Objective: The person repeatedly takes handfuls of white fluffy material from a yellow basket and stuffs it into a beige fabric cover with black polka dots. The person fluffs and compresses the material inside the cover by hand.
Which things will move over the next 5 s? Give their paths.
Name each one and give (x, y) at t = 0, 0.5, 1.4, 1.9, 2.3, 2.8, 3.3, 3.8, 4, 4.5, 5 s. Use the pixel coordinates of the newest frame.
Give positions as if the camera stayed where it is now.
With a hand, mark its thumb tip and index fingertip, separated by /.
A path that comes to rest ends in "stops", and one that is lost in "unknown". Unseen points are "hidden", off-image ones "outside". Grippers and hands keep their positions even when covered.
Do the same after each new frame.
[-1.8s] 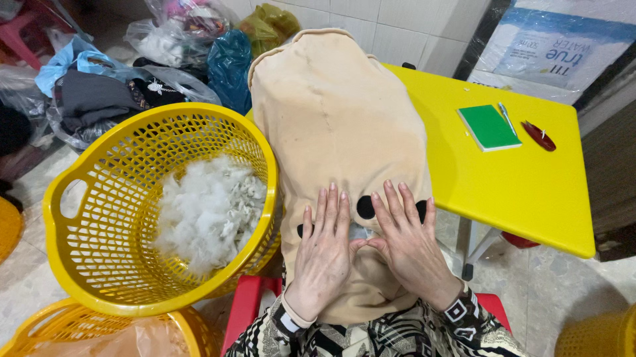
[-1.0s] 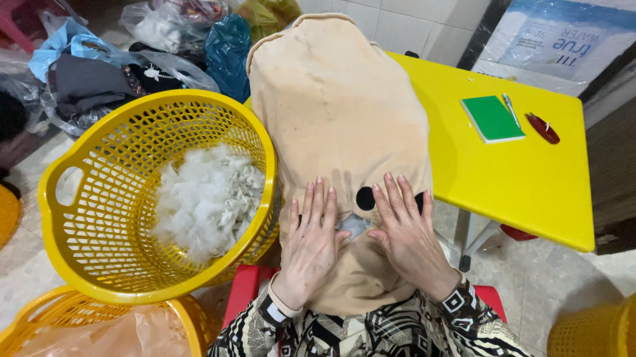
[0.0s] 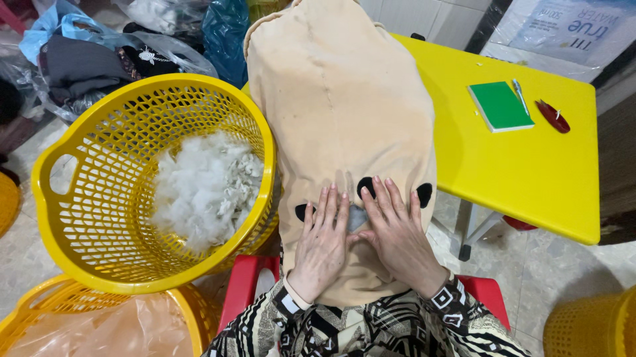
beige fabric cover with black dots: (348, 139) (348, 139) (346, 138) (351, 139) (346, 138) (349, 136) (347, 139) (348, 140) (354, 140) (334, 108) (338, 102)
round clump of white stuffing: (356, 218) (356, 218) (356, 218) (357, 219) (358, 220) (367, 213) (348, 220) (302, 183) (275, 174) (263, 146) (222, 137)
left hand: (360, 236)/(343, 193) (360, 237)/(343, 194) (358, 240)/(342, 193) (355, 246)/(345, 195) (363, 252)/(328, 192) (372, 270)/(377, 221) (328, 225)/(339, 210) (293, 181)/(291, 171) (263, 176)/(268, 161) (268, 162)/(269, 150) (223, 143)/(228, 139)
right hand: (358, 234)/(366, 189) (357, 234)/(363, 189) (355, 238)/(361, 197) (352, 224)/(356, 218) (376, 229)/(371, 218) (381, 221)/(378, 211) (352, 245)/(358, 198) (376, 225)/(367, 197) (378, 227)/(364, 199) (290, 188)/(297, 174) (280, 179)/(284, 180)

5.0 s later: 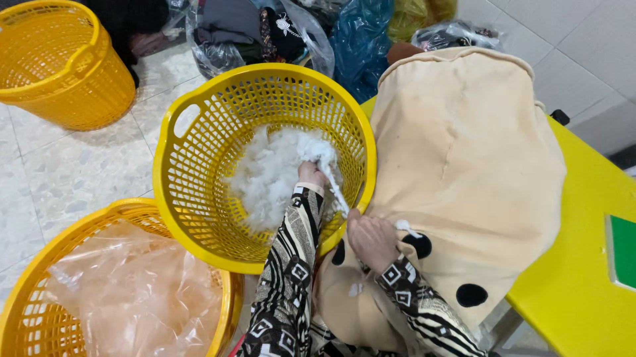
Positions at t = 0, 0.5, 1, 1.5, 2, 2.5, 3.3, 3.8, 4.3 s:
beige fabric cover with black dots: (459, 198) (458, 198) (428, 166) stops
round clump of white stuffing: (314, 151) (223, 126) (289, 145) (287, 181) (278, 166) (294, 201) (274, 176) (279, 184) (278, 217)
long tuft of white stuffing: hidden (380, 260) (332, 289) stops
left hand: (307, 146)/(313, 145) (216, 122)/(219, 118) (282, 154)/(280, 155) (208, 137)/(212, 138) (268, 163)/(267, 159) (204, 153)/(208, 158) (277, 186)/(277, 177) (263, 214)/(268, 202) (256, 240)/(260, 224)
right hand: (354, 223)/(357, 224) (411, 287)/(412, 266) (292, 166)/(302, 121) (302, 188)/(314, 187) (290, 178)/(284, 170) (313, 195)/(305, 187) (282, 169)/(285, 162) (292, 137)/(299, 146) (306, 128)/(311, 133)

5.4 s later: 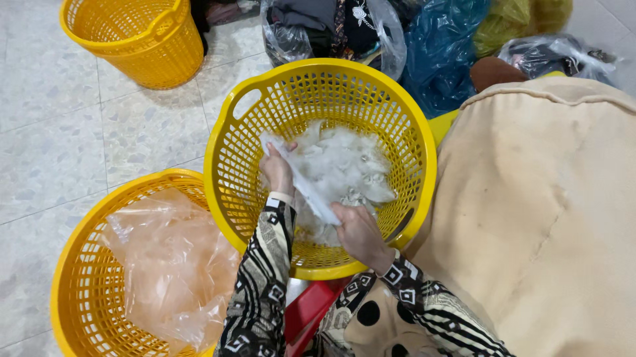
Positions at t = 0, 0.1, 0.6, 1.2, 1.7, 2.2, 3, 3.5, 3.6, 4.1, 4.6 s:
round clump of white stuffing: (310, 194) (313, 195) (386, 203) (314, 183) (280, 197) (296, 195) (317, 233) (330, 203) (334, 210) (319, 200) (319, 200)
left hand: (267, 143)/(281, 147) (269, 140)/(282, 149) (301, 185)/(264, 162) (318, 195)/(319, 184) (281, 214)/(279, 204) (290, 205)/(293, 189) (230, 140)/(237, 140) (345, 216)/(332, 210) (345, 215)/(336, 221) (307, 230)/(297, 210) (332, 213)/(322, 173)
right hand: (339, 222)/(328, 215) (344, 225)/(335, 219) (400, 215)/(401, 199) (332, 192)/(336, 189) (382, 150)/(388, 153) (309, 206)/(310, 190) (340, 235)/(345, 234) (347, 208)/(345, 195) (350, 201)/(349, 200) (366, 195)/(358, 151) (413, 234)/(411, 191)

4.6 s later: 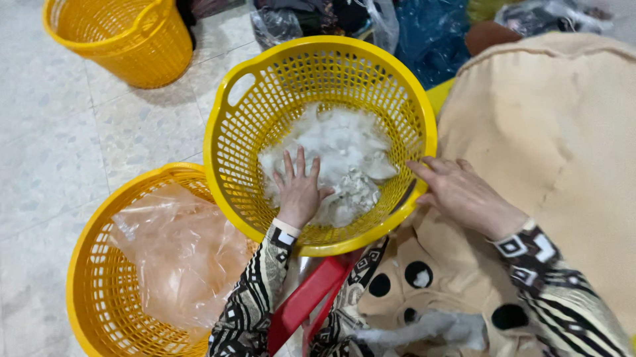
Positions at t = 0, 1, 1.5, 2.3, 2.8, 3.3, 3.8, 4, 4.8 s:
beige fabric cover with black dots: (522, 198) (566, 290) (557, 290) outside outside outside (623, 352) (614, 343) (582, 296)
long tuft of white stuffing: (427, 330) (427, 330) (427, 330) (427, 330) (450, 333) outside outside outside outside
left hand: (332, 191)/(318, 151) (429, 297)/(433, 291) (364, 216)/(365, 185) (378, 237)/(381, 208) (436, 309)/(455, 297) (407, 299)/(412, 276) outside outside/(512, 349) outside/(529, 322)
right hand: (414, 199)/(408, 157) outside outside/(542, 349) outside/(521, 347) (491, 343)/(493, 330) (420, 280)/(429, 239) outside/(468, 343) (511, 356)/(507, 345) outside/(556, 343)

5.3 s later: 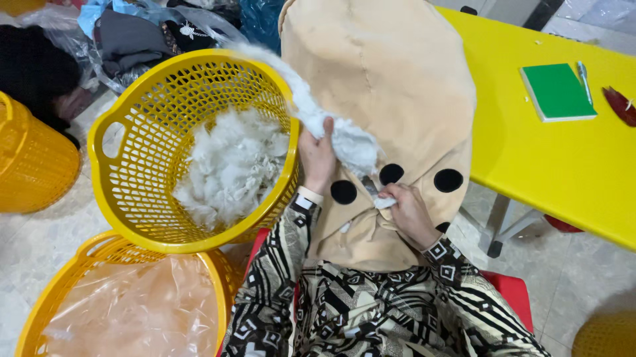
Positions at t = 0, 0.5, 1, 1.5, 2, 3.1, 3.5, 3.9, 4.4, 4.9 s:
beige fabric cover with black dots: (380, 121) (387, 122) (391, 123) (395, 120) (405, 115) (387, 97) stops
long tuft of white stuffing: (333, 129) (327, 131) (313, 130) (278, 123) (269, 122) (210, 142) (204, 145) (207, 152) (225, 139) (232, 151)
left hand: (330, 119)/(331, 121) (332, 126)/(328, 124) (309, 119)/(311, 118) (245, 105)/(250, 107) (236, 107)/(247, 105) (207, 149)/(211, 149) (223, 163)/(211, 159) (235, 166)/(214, 158) (228, 168)/(234, 166) (235, 178)/(241, 181)
right hand: (387, 194)/(380, 189) (397, 196)/(393, 175) (346, 169)/(359, 135) (342, 179)/(343, 181) (320, 170)/(329, 161) (237, 128)/(246, 113) (221, 122)/(224, 136) (225, 155)/(215, 147) (247, 123)/(247, 126) (246, 124)/(243, 127)

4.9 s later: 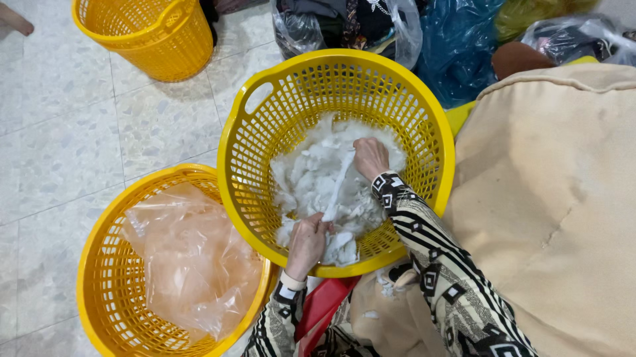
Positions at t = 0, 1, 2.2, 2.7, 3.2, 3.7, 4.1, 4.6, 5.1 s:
long tuft of white stuffing: (338, 190) (335, 191) (339, 183) (340, 234) (357, 203) (350, 195) (338, 198) (322, 192) (335, 192)
left hand: (325, 222)/(328, 225) (297, 190)/(310, 179) (324, 155)/(328, 162) (283, 133)/(273, 135) (328, 168)/(320, 144) (351, 199)/(347, 203) (340, 209)/(333, 219) (323, 212)/(316, 218) (341, 209)/(338, 208)
right hand: (361, 149)/(355, 148) (360, 193)/(361, 147) (347, 193)/(348, 184) (357, 229)/(355, 212) (356, 204)/(364, 178) (354, 171)/(359, 180) (337, 162)/(350, 175) (326, 159)/(340, 172) (340, 168)/(336, 172)

